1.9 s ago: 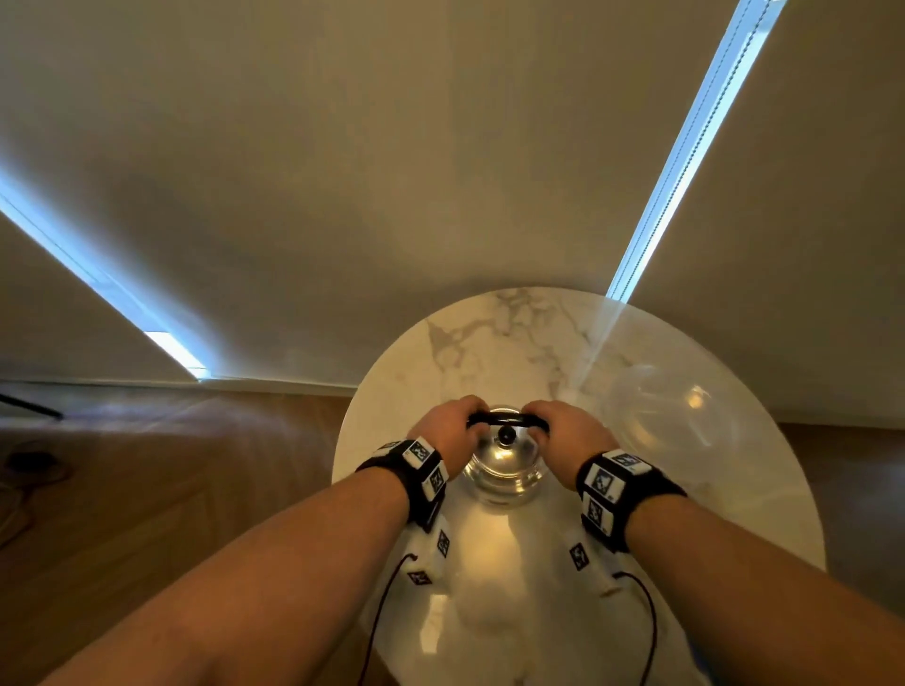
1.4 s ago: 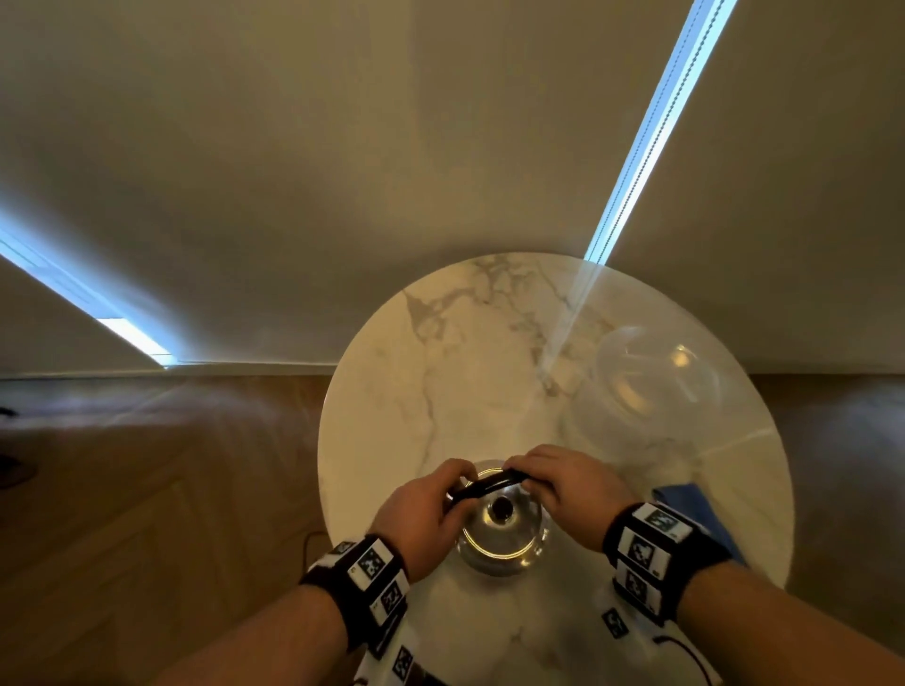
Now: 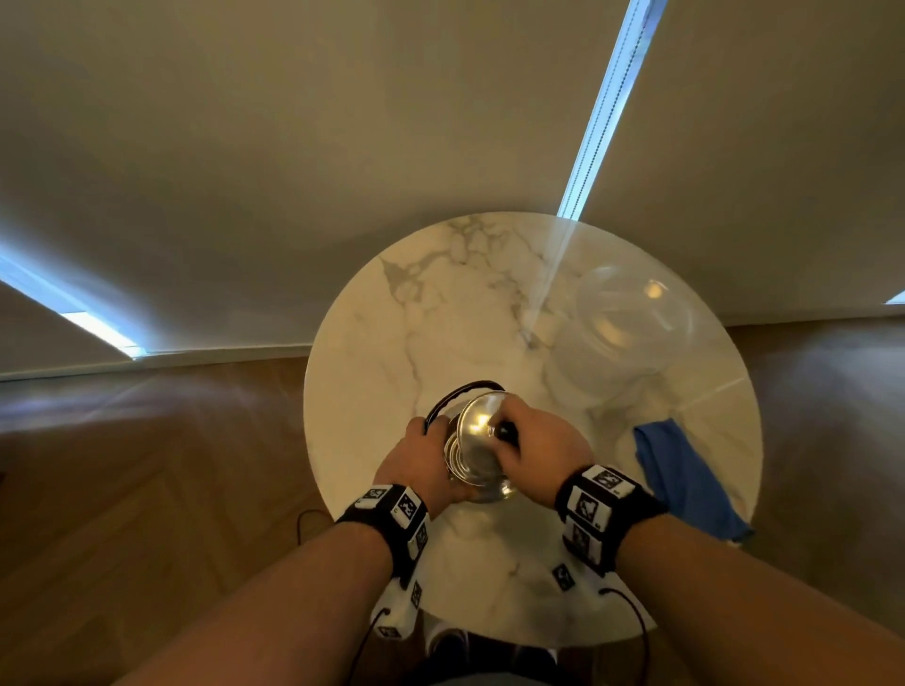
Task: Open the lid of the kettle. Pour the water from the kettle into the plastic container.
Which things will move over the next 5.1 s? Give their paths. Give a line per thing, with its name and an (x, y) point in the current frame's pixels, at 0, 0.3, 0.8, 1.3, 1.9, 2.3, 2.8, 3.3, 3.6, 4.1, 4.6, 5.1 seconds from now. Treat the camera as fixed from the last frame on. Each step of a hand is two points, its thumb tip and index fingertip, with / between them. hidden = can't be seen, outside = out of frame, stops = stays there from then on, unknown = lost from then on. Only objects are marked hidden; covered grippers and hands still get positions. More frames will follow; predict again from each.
round steel kettle lid with black knob: (489, 430) (557, 523) (541, 533) stops
clear plastic pitcher: (619, 328) (619, 328) (619, 328) (619, 328) (661, 355) (655, 363) (666, 419) (629, 466) (610, 468) (597, 466) (586, 461) (567, 457)
left hand: (497, 499)/(456, 425) (497, 498)/(454, 422) (493, 497)/(449, 423) (534, 487)/(516, 448) (577, 482)/(575, 461) (624, 432)/(586, 390) (667, 454)/(599, 402) (591, 485)/(553, 453) (555, 488)/(539, 467) (542, 489)/(531, 480) (527, 487)/(519, 476) (508, 486)/(500, 473)
right hand: (493, 440)/(495, 422) (551, 528)/(564, 514) (544, 534)/(544, 509) (673, 280)/(674, 269) (702, 356)/(701, 326) (712, 364)/(721, 326) (756, 420)/(730, 340) (652, 441)/(629, 374) (609, 441)/(593, 383) (581, 437)/(571, 377) (563, 428)/(556, 373) (541, 423)/(536, 370)

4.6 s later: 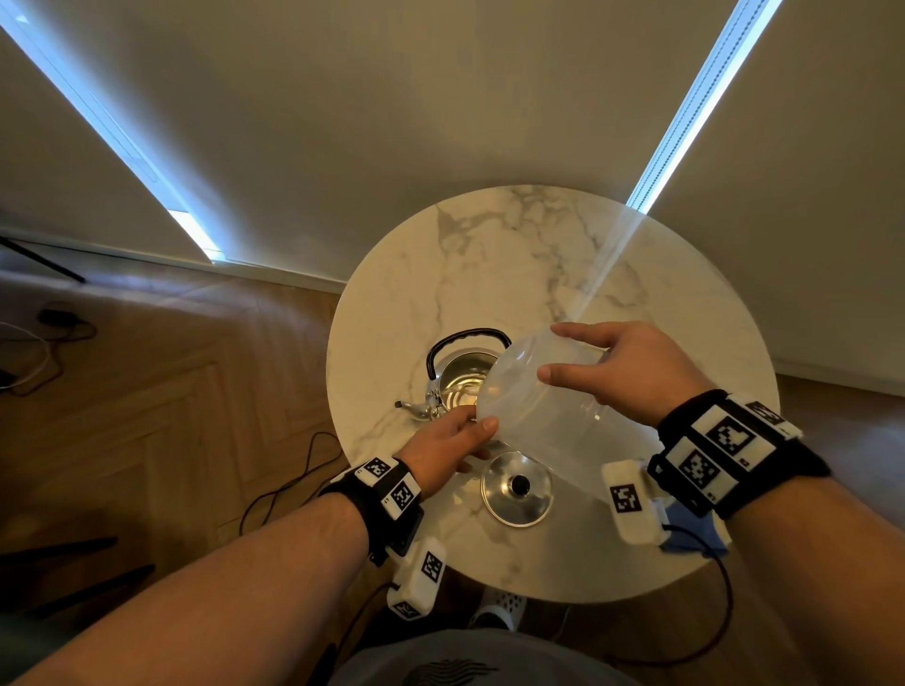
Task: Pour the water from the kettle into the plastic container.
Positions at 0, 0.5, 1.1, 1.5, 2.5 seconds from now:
clear plastic pitcher: (561, 414) (545, 406) (539, 397) (548, 408) (584, 430)
left hand: (496, 417)/(498, 415) (479, 409)/(481, 408) (470, 399)/(473, 399) (481, 407)/(486, 412) (513, 435)/(512, 431)
right hand: (541, 366)/(554, 322) (522, 357)/(536, 315) (517, 345)/(534, 306) (527, 358)/(541, 318) (561, 383)/(570, 341)

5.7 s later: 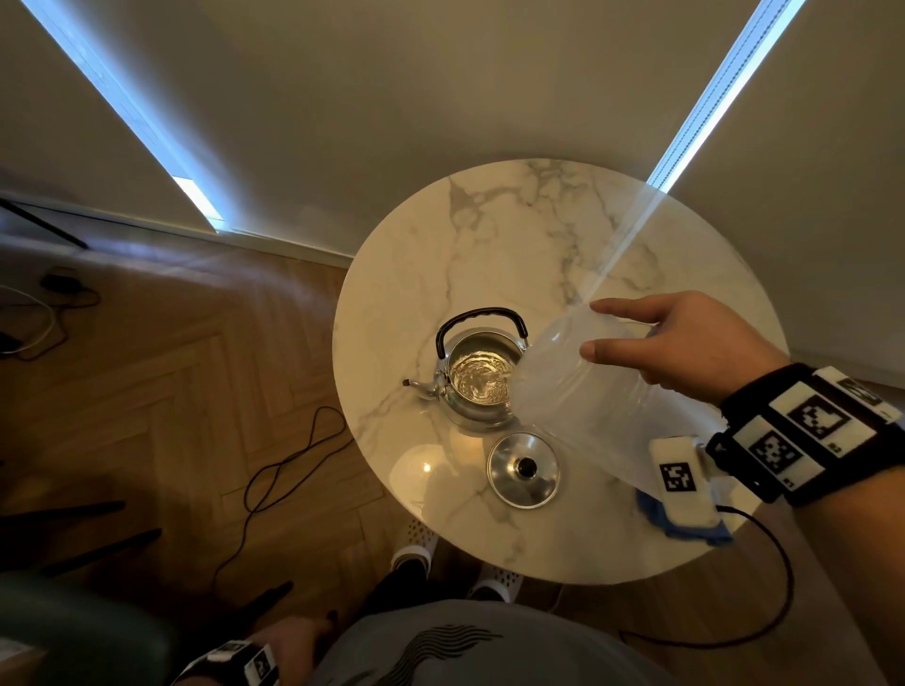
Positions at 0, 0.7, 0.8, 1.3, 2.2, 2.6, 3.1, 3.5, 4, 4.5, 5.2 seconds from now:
clear plastic pitcher: (605, 396) (595, 383) (594, 382) (587, 381) (586, 375) (584, 376) (579, 378) (574, 377) (580, 381) (604, 373) (695, 302)
left hand: (318, 585)/(300, 554) (332, 602)/(319, 581) (321, 604)/(315, 576) (308, 651)/(323, 641) (317, 597)/(310, 583) (325, 597)/(321, 590) (336, 606)/(331, 586) (353, 612)/(359, 613) (403, 558)/(401, 557) (553, 335)/(554, 346) (705, 309)/(665, 264)
right hand: (582, 344)/(590, 301) (564, 327)/(574, 285) (563, 326)/(573, 286) (556, 323)/(568, 286) (550, 323)/(565, 284) (545, 327)/(562, 287) (539, 331)/(555, 290) (537, 330)/(552, 289) (549, 333)/(561, 292) (659, 335)/(665, 288) (759, 310)/(769, 297)

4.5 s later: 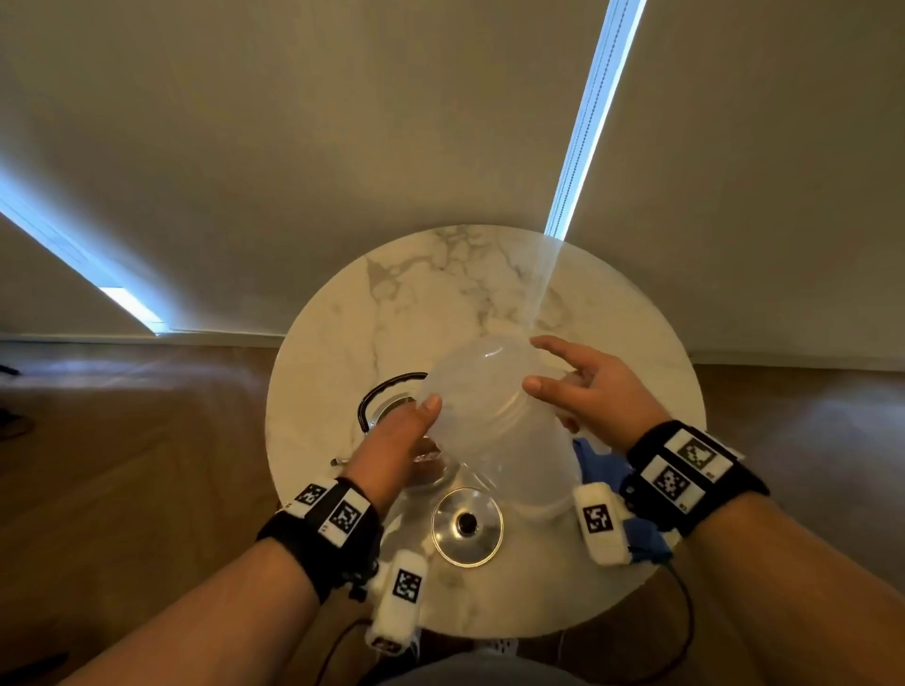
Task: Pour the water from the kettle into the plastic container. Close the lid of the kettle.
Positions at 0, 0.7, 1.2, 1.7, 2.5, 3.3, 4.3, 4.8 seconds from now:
round steel kettle lid with black knob: (467, 528) (467, 528) (467, 528) (465, 526) (401, 426) (401, 428) (410, 431) (410, 431)
clear plastic pitcher: (501, 421) (577, 340) stops
left hand: (440, 398)/(452, 406) (576, 347)/(542, 312) (551, 360)/(516, 333) (401, 549)/(396, 538) (363, 469)/(363, 422) (384, 450)/(387, 412) (374, 492)/(378, 467) outside
right hand: (525, 383)/(533, 338) (624, 340)/(637, 325) (627, 335)/(646, 307) (470, 512)/(463, 487) (398, 430)/(399, 417) (402, 428)/(404, 416) (477, 484)/(473, 460) (621, 490)/(624, 479)

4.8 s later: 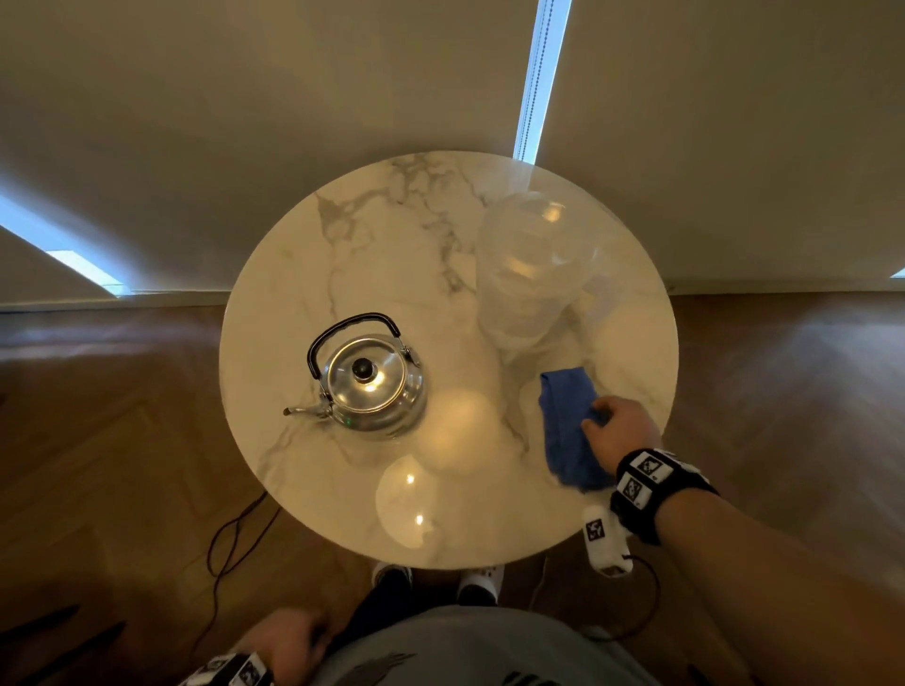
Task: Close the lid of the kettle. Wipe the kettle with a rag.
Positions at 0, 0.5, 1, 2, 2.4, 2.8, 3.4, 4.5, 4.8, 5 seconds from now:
steel kettle with black handle: (372, 383) (372, 383) (372, 383) (369, 387) (373, 387) (386, 378) (389, 407) (362, 414) (369, 418) (372, 419)
round steel kettle lid with black knob: (365, 375) (365, 375) (365, 375) (365, 375) (366, 376) (381, 373) (388, 403) (359, 406) (366, 412) (368, 413)
blue rag: (573, 427) (564, 434) (492, 399) (393, 374) (439, 435) (473, 444) (485, 435) (415, 441) (408, 402) (419, 433)
left hand: (342, 624)/(337, 624) (343, 637)/(336, 643) (346, 334)/(346, 311) (349, 323)/(350, 318) (359, 314)/(359, 339) (357, 329)/(355, 326) (373, 373)/(363, 363) (335, 410)/(335, 359) (360, 441)/(356, 368) (356, 438)/(355, 368)
right hand: (587, 421)/(592, 410) (552, 421)/(571, 421) (485, 380)/(483, 367) (392, 397)/(388, 359) (434, 413)/(419, 397) (469, 411)/(455, 417) (487, 407)/(475, 417) (420, 419)/(416, 393) (410, 399)/(398, 381) (424, 403)/(409, 388)

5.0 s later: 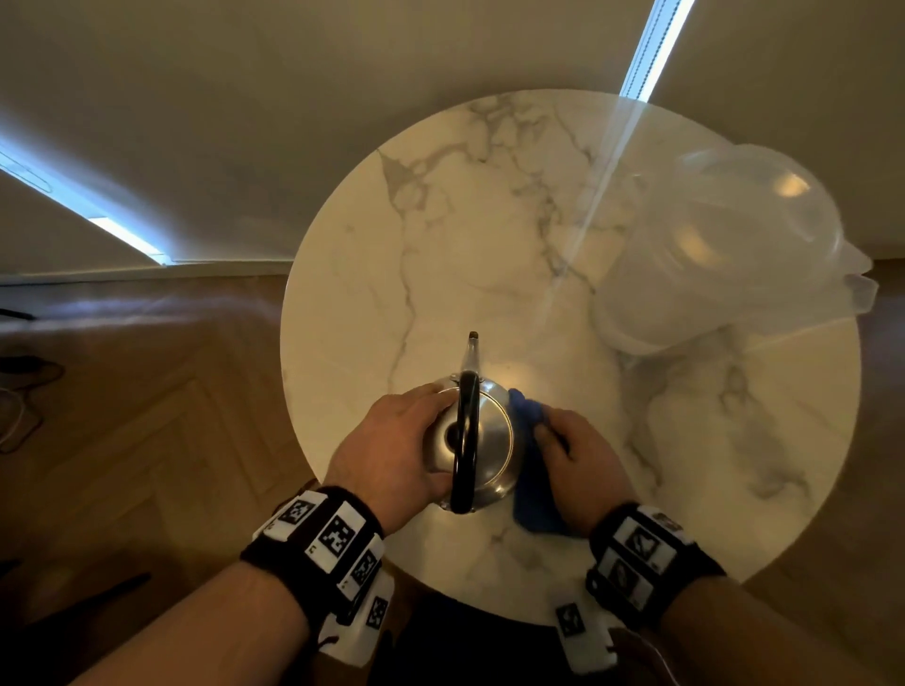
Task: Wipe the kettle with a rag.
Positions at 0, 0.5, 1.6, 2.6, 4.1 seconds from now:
steel kettle with black handle: (471, 443) (470, 444) (467, 435) (469, 440) (496, 319)
round steel kettle lid with black knob: (470, 438) (465, 439) (465, 429) (471, 436) (501, 305)
blue rag: (532, 464) (494, 404) (522, 473) (648, 458) (721, 489)
left hand: (466, 481)/(460, 387) (467, 482)/(457, 388) (467, 481)/(454, 393) (463, 416)/(470, 412) (723, 425)/(698, 438)
right hand: (539, 429)/(519, 408) (499, 432)/(481, 416) (518, 463)/(496, 435) (645, 415)/(631, 416) (738, 476)/(725, 455)

